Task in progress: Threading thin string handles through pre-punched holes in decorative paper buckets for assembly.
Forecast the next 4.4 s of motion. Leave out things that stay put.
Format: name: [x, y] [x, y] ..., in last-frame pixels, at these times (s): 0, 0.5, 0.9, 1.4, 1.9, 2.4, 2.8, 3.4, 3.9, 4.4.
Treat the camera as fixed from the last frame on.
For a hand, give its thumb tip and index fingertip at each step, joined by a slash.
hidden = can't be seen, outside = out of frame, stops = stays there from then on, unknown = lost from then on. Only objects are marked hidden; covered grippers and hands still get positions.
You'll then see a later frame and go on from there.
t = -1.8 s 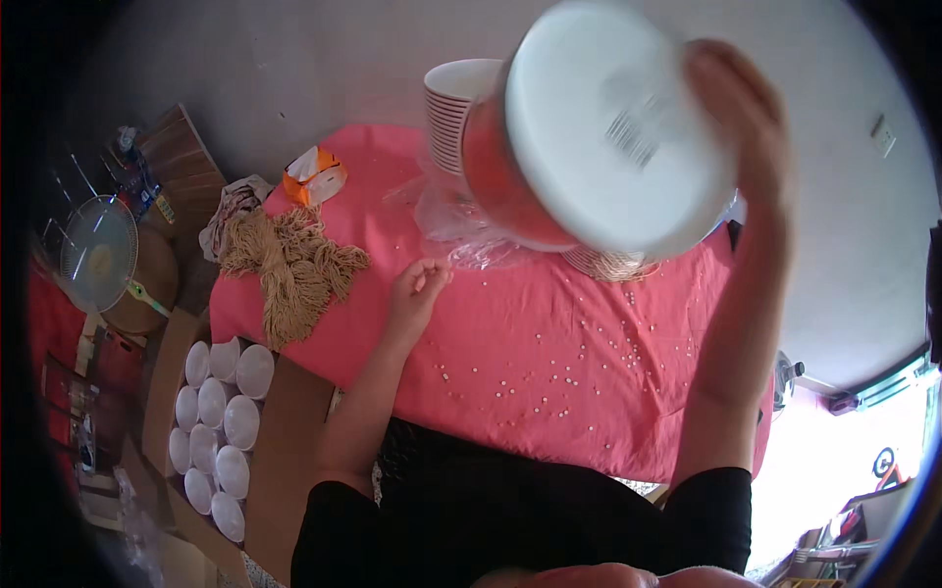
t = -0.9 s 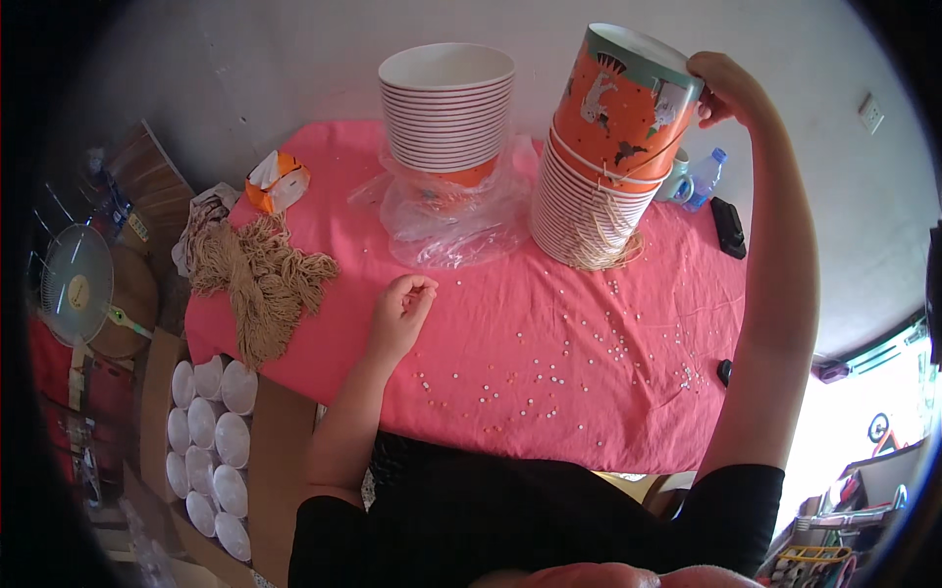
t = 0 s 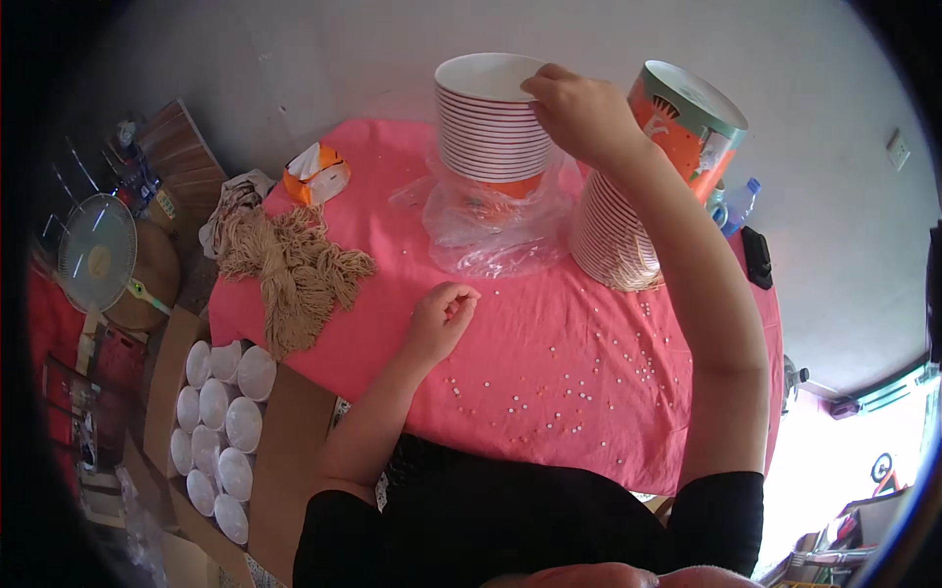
orange animal-print paper bucket: [493, 90] [480, 85] [490, 70] [419, 235] [464, 270] [517, 258] [500, 279] [484, 275] [500, 265] [509, 277]
left hand: [473, 301]/[474, 295] [478, 303]/[479, 298] [476, 302]/[476, 296] [404, 270]/[410, 253] [392, 288]/[414, 267] [457, 302]/[432, 261] [487, 341]/[444, 251] unknown
right hand: [540, 101]/[535, 89] [524, 91]/[532, 90] [550, 54]/[553, 48] [596, 223]/[593, 196] [558, 260]/[538, 245] [486, 311]/[475, 254] [538, 325]/[492, 295] [522, 323]/[508, 304] [512, 319]/[519, 310] [528, 340]/[517, 320]

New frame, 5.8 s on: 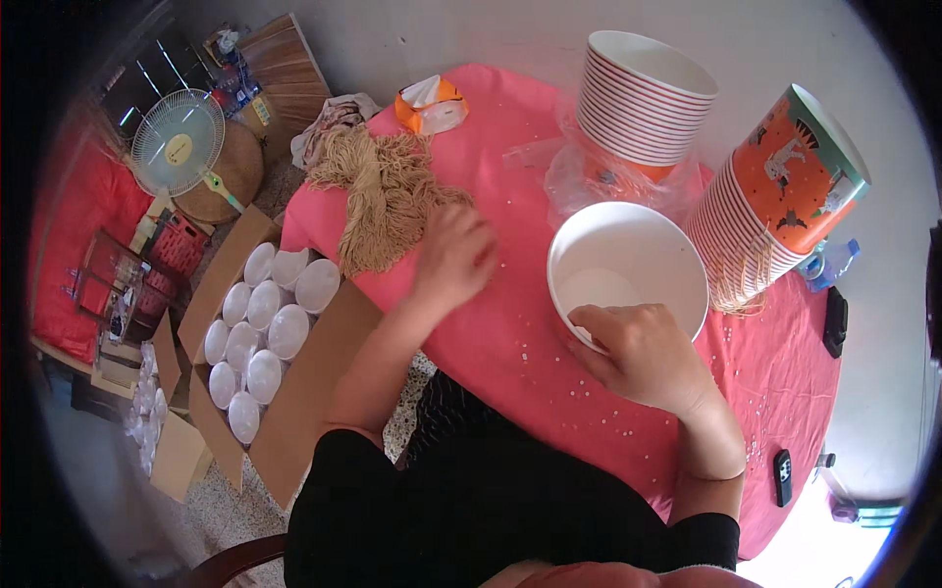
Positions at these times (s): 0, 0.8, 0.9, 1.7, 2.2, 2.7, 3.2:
thin tan twine string: hidden [499, 297] [496, 298] [487, 289] [492, 294] [489, 292] [590, 288]
left hand: [491, 254]/[488, 243] [557, 338]/[550, 329] [553, 336]/[548, 326] [550, 318]/[544, 308] [556, 321]/[549, 310] [561, 319]/[554, 308] [522, 311]/[518, 291]
right hand: [580, 345]/[584, 327] [600, 317]/[598, 306] [599, 317]/[598, 306] [594, 319]/[596, 310] [597, 320]/[598, 312] [582, 317]/[578, 307] [766, 250]/[765, 238]

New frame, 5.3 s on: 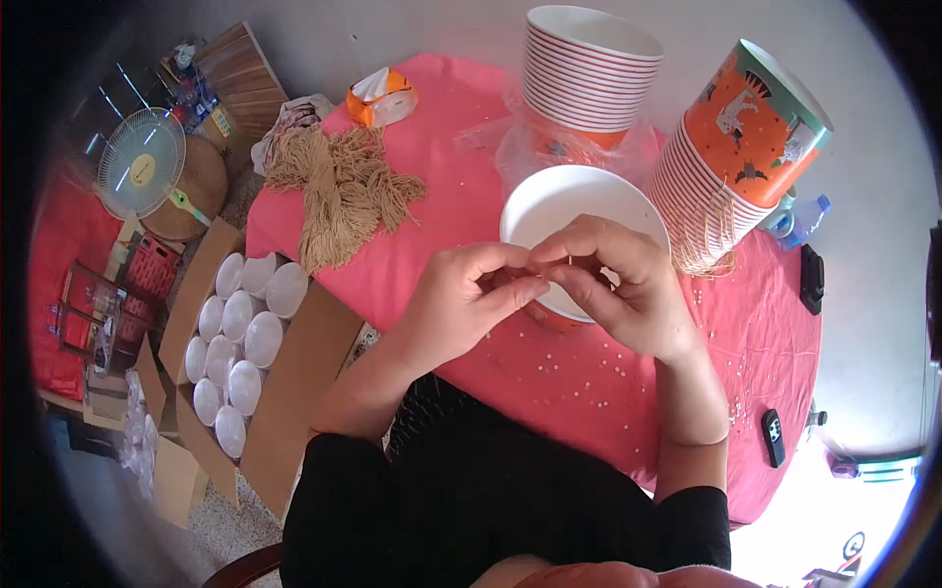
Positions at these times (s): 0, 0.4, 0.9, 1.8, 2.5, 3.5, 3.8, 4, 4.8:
thin tan twine string: [539, 268] [530, 256] [537, 262] [535, 293] [537, 300] [517, 284] [520, 285] [521, 286] [531, 275]
left hand: [538, 283]/[542, 265] [501, 247]/[509, 246] [512, 276]/[516, 264] [522, 283]/[526, 272] [526, 296]/[525, 285] [507, 287]/[506, 275] [505, 284]/[508, 280] [506, 282]/[509, 280] [514, 296]/[517, 285]
right hand: [558, 281]/[543, 263] [551, 273]/[553, 251] [572, 270]/[574, 250] [543, 283]/[541, 265] [541, 286]/[548, 276] [526, 304]/[529, 284] [540, 295]/[537, 279] [542, 299]/[536, 282] [556, 280]/[560, 273]

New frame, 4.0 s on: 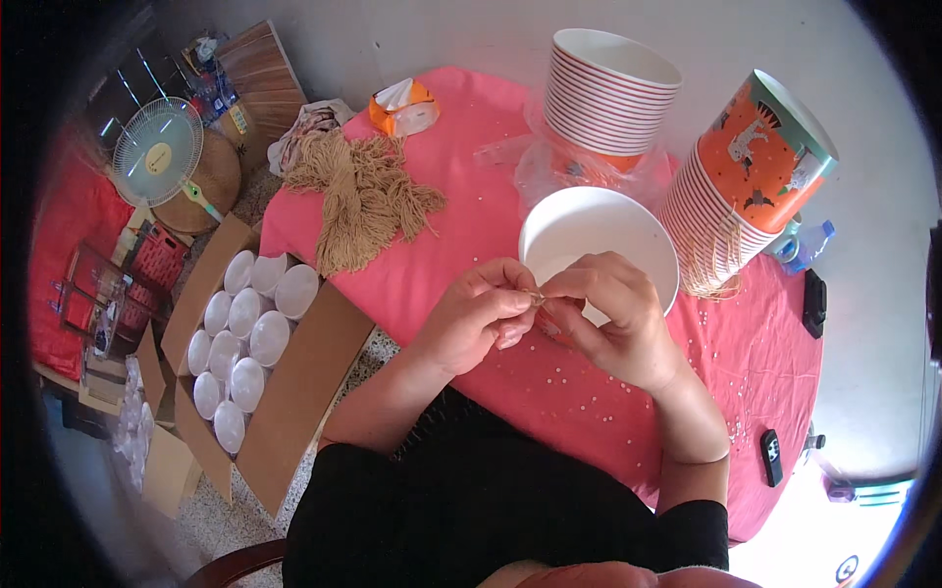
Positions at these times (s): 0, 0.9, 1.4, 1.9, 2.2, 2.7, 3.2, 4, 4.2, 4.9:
orange animal-print paper bucket: [596, 263] [596, 263] [596, 263] [596, 263] [596, 263] [596, 263] [596, 263] [553, 268] [562, 258] [563, 253]
thin tan twine string: [539, 298] [548, 289] [555, 285] [560, 307] [554, 305] [604, 278] [623, 281] [587, 240] [588, 236] [610, 274]
left hand: [524, 294]/[527, 293] [531, 308]/[534, 298] [530, 311]/[531, 303] [550, 309]/[554, 295] [542, 313]/[540, 300] [533, 294]/[531, 283] [517, 305]/[520, 288] [499, 207]/[502, 192] [512, 188]/[513, 179] [561, 344]/[576, 339]
right hand: [559, 312]/[555, 295] [572, 295]/[577, 288] [585, 282]/[588, 274] [572, 322]/[572, 296] [576, 327]/[567, 295] [651, 301]/[659, 266] [662, 274]/[666, 249] [633, 289]/[627, 251] [617, 298]/[609, 272] [615, 284]/[608, 267]

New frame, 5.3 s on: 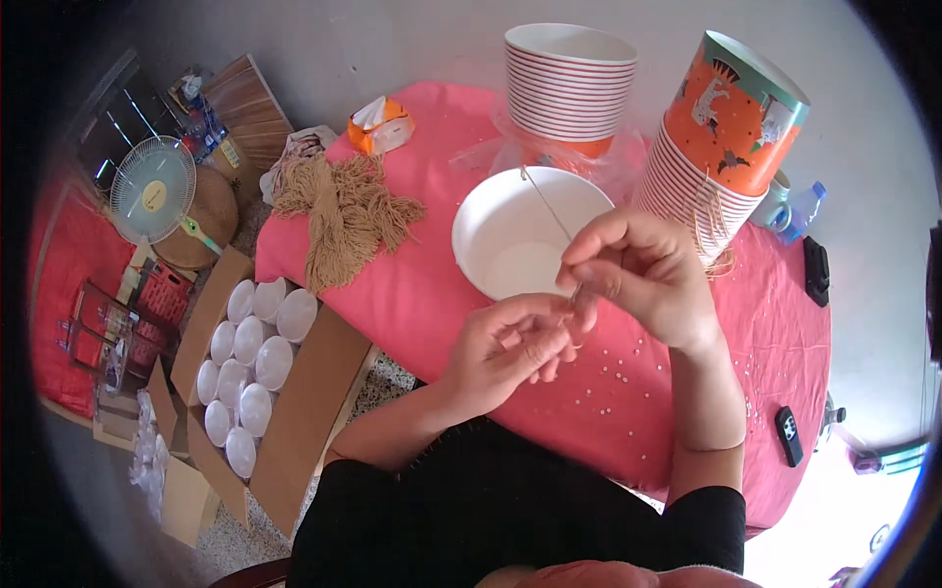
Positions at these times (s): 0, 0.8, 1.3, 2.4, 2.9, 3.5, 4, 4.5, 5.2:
orange animal-print paper bucket: [534, 240] [534, 240] [534, 240] [563, 238] [561, 237] [565, 249] [571, 247] [565, 259] [565, 259]
thin tan twine string: [570, 250] [591, 269] [548, 282] [582, 256] [580, 255] [576, 250] [578, 257] [544, 276] [531, 295]
left hand: [556, 333]/[580, 311] [504, 348]/[511, 343] [513, 336]/[521, 323] [509, 335]/[523, 324] [507, 334]/[520, 323] [510, 314]/[505, 296] [508, 304]/[504, 300] [422, 280]/[425, 270] [509, 314]/[512, 287]
right hand: [583, 267]/[572, 254] [637, 208]/[631, 179] [547, 337]/[537, 324] [572, 325]/[576, 319] [564, 328]/[568, 323] [558, 336]/[551, 317] [554, 314]/[547, 299] [580, 265]/[567, 250] [541, 304]/[531, 291]

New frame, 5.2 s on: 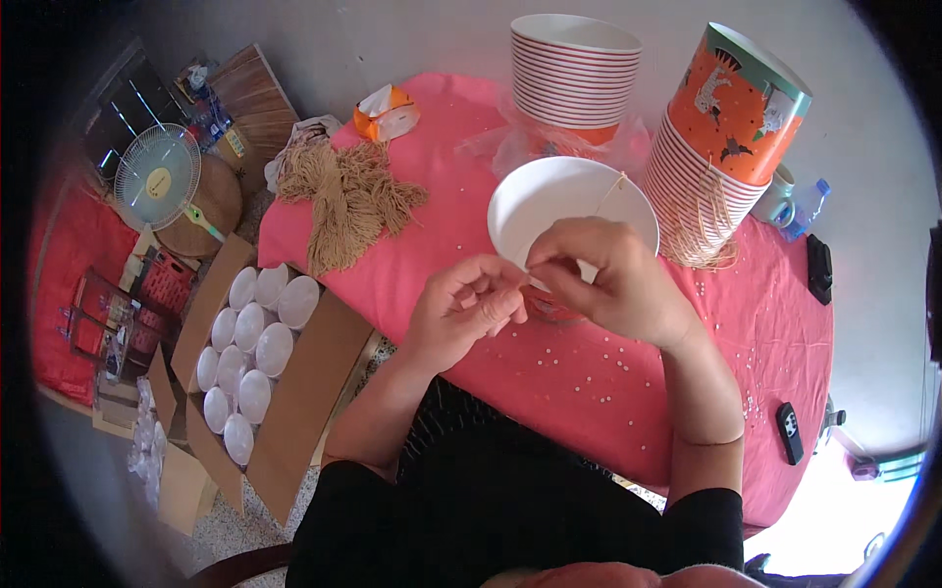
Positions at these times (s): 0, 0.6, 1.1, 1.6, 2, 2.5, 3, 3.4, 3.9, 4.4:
thin tan twine string: [533, 275] [546, 261] [545, 268] [543, 250] [535, 274] [533, 274] [531, 280] [530, 277] [543, 272] [524, 276]
left hand: [510, 295]/[514, 268] [523, 272]/[525, 256] [516, 264]/[522, 259] [513, 276]/[520, 265] [514, 283]/[520, 278] [520, 286]/[529, 278] [525, 288]/[523, 281] [522, 286]/[518, 277] [500, 273]/[500, 267] [497, 279]/[499, 280]
right hand: [542, 284]/[533, 270] [572, 271]/[554, 251] [571, 241]/[563, 220] [578, 248]/[575, 241] [559, 269]/[557, 261] [545, 277]/[543, 267] [542, 280]/[545, 272] [541, 280]/[547, 277] [527, 290]/[529, 272] [534, 280]/[526, 274]

